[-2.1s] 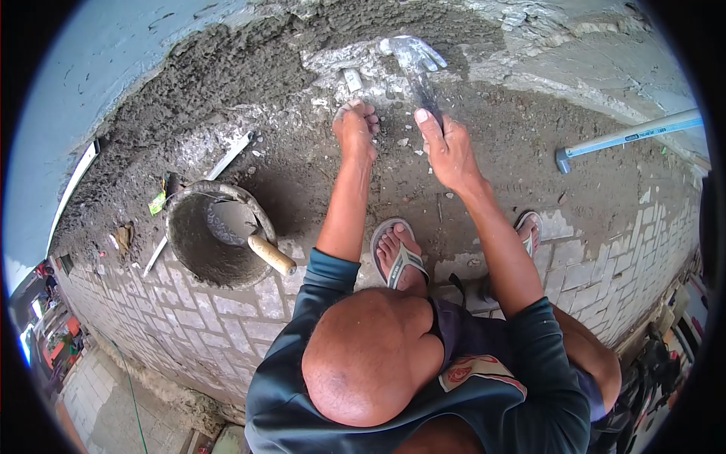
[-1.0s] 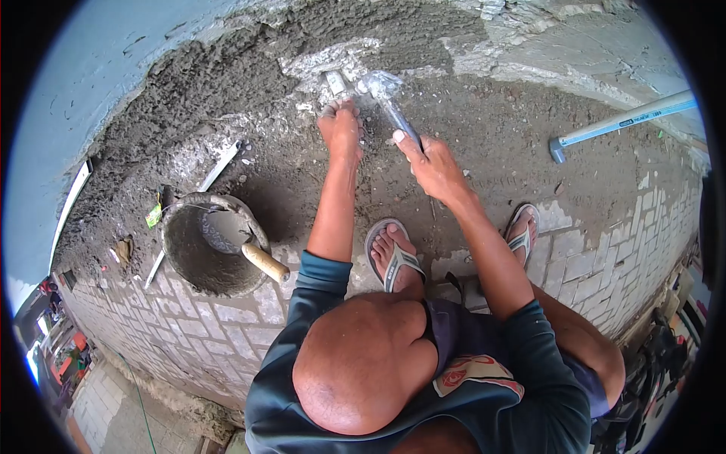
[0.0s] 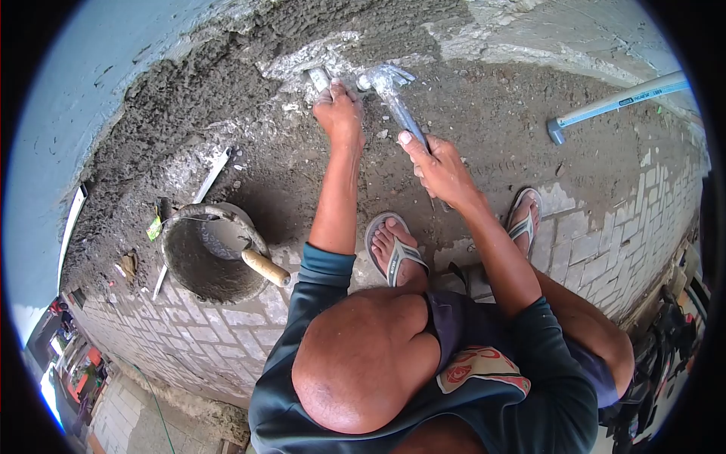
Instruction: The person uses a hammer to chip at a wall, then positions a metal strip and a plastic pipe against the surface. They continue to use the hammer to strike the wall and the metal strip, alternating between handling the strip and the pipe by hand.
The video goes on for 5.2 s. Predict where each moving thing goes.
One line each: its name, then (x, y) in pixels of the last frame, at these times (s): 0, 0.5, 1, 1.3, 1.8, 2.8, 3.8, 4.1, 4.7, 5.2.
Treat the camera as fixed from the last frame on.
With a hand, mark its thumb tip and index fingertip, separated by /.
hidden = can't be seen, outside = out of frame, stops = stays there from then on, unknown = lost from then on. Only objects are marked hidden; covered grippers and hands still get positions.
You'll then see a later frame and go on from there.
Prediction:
claw hammer: (399, 110) (400, 115) (401, 117) (400, 118) (385, 123) (315, 104) (269, 127) (261, 150) (288, 139) (335, 113)
left hand: (339, 77)/(348, 84) (338, 86)/(348, 87) (337, 87)/(347, 89) (344, 87)/(354, 88) (312, 102)/(315, 101) (312, 150)/(302, 132) (286, 151)/(282, 143) (295, 141)/(285, 132) (294, 136)/(286, 129) (310, 94)/(313, 95)
right hand: (405, 134)/(420, 166) (405, 139)/(420, 171) (406, 144)/(422, 169) (406, 145)/(418, 172) (389, 150)/(407, 170) (344, 117)/(378, 113) (299, 123)/(335, 102) (285, 144)/(320, 115) (313, 137)/(347, 113) (367, 128)/(413, 119)

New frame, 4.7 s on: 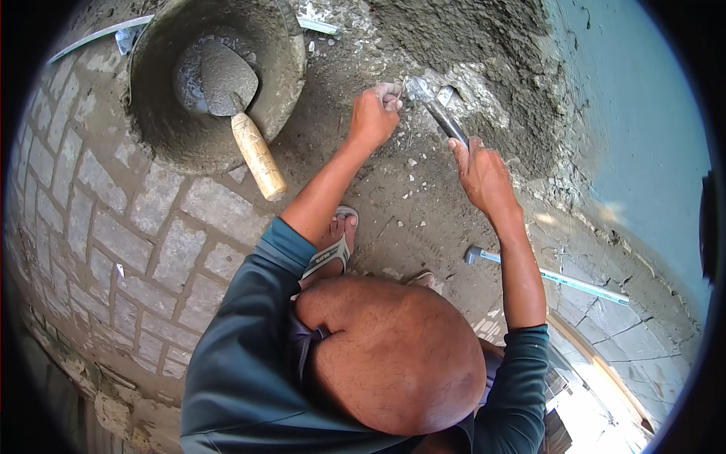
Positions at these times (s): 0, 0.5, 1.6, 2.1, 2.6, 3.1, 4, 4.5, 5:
claw hammer: (440, 116) (475, 147) (465, 165) (465, 168) (466, 165) (403, 193) stops
thin metal nail: (400, 95) hidden hidden hidden hidden hidden hidden (443, 116) (437, 113)
left hand: (397, 100)/(395, 88) (430, 96)/(425, 96) (419, 89)/(425, 85) (432, 84)/(432, 82) (428, 92)/(421, 92) (445, 140)/(445, 141) (433, 110)/(434, 111) (441, 111)/(439, 102) (434, 110)/(436, 96)
right hand: (457, 140)/(472, 152) (483, 177)/(484, 193) (468, 195)/(473, 204) (469, 198)/(473, 206) (470, 195)/(472, 202) (446, 179)/(443, 169) (450, 117)/(444, 126) (452, 122)/(446, 133) (440, 122)/(438, 127)

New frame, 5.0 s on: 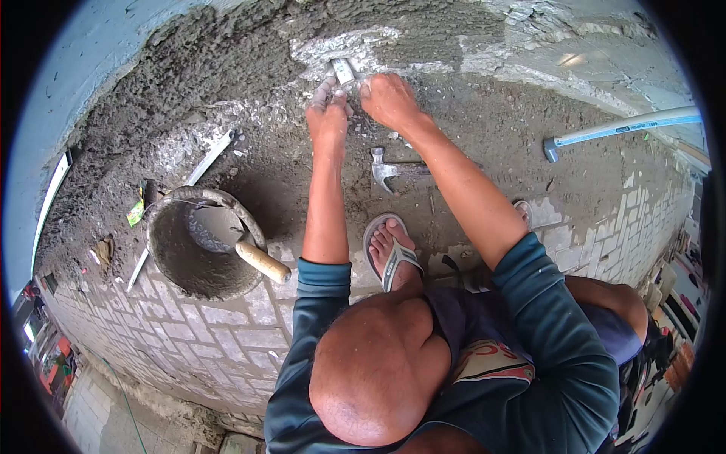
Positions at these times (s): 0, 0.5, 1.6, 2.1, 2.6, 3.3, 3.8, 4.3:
claw hammer: (405, 169) (405, 169) (405, 169) (405, 169) (409, 169) (414, 153) (376, 90) (408, 125)
thin metal nail: (353, 86) hidden hidden hidden hidden hidden hidden (405, 167)
left hand: (342, 92)/(336, 77) (326, 104)/(326, 100) (345, 103)/(329, 83) (332, 104)/(329, 103) (336, 92)/(339, 94) (327, 77)/(331, 76) (327, 76)/(331, 73) (387, 171)/(393, 164)
right hand: (364, 89)/(372, 91) (353, 104)/(356, 108) (356, 82)/(366, 88) (345, 106)/(352, 110) (424, 176)/(429, 161) (419, 174)/(438, 150) (383, 114)/(403, 127) (413, 144)/(437, 158)

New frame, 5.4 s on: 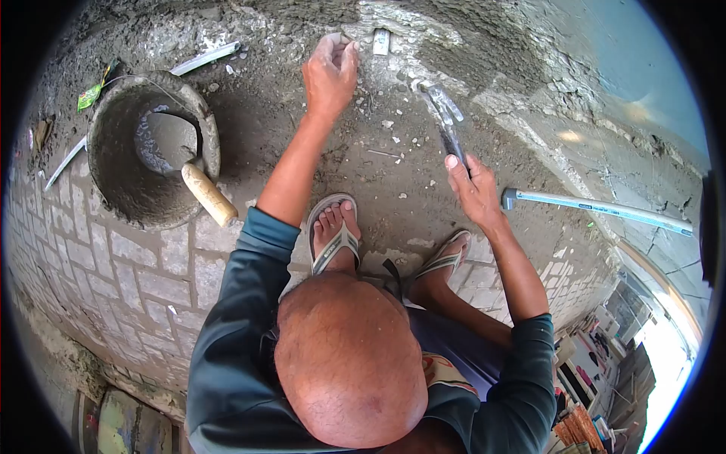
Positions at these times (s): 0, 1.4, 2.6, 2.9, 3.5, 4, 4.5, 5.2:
claw hammer: (448, 133) (411, 65) (409, 78) (403, 67) (401, 61) (394, 65) (403, 59) (417, 77)
long dark nail: (339, 52) (352, 44) (357, 41) (358, 41) (348, 45) (342, 51) (343, 51) (362, 48)
left hand: (355, 44)/(352, 46) (362, 39)/(360, 30) (364, 39)/(363, 32) (366, 37)/(364, 31) (354, 40)/(350, 33) (345, 51)/(343, 38) (348, 49)/(343, 36) (367, 46)/(368, 50)
right hand: (447, 157)/(453, 176) (413, 86)/(421, 114) (410, 103)/(426, 100) (404, 87)/(426, 98) (406, 78)/(426, 97) (413, 86)/(429, 117) (417, 77)/(441, 103) (430, 101)/(440, 128)

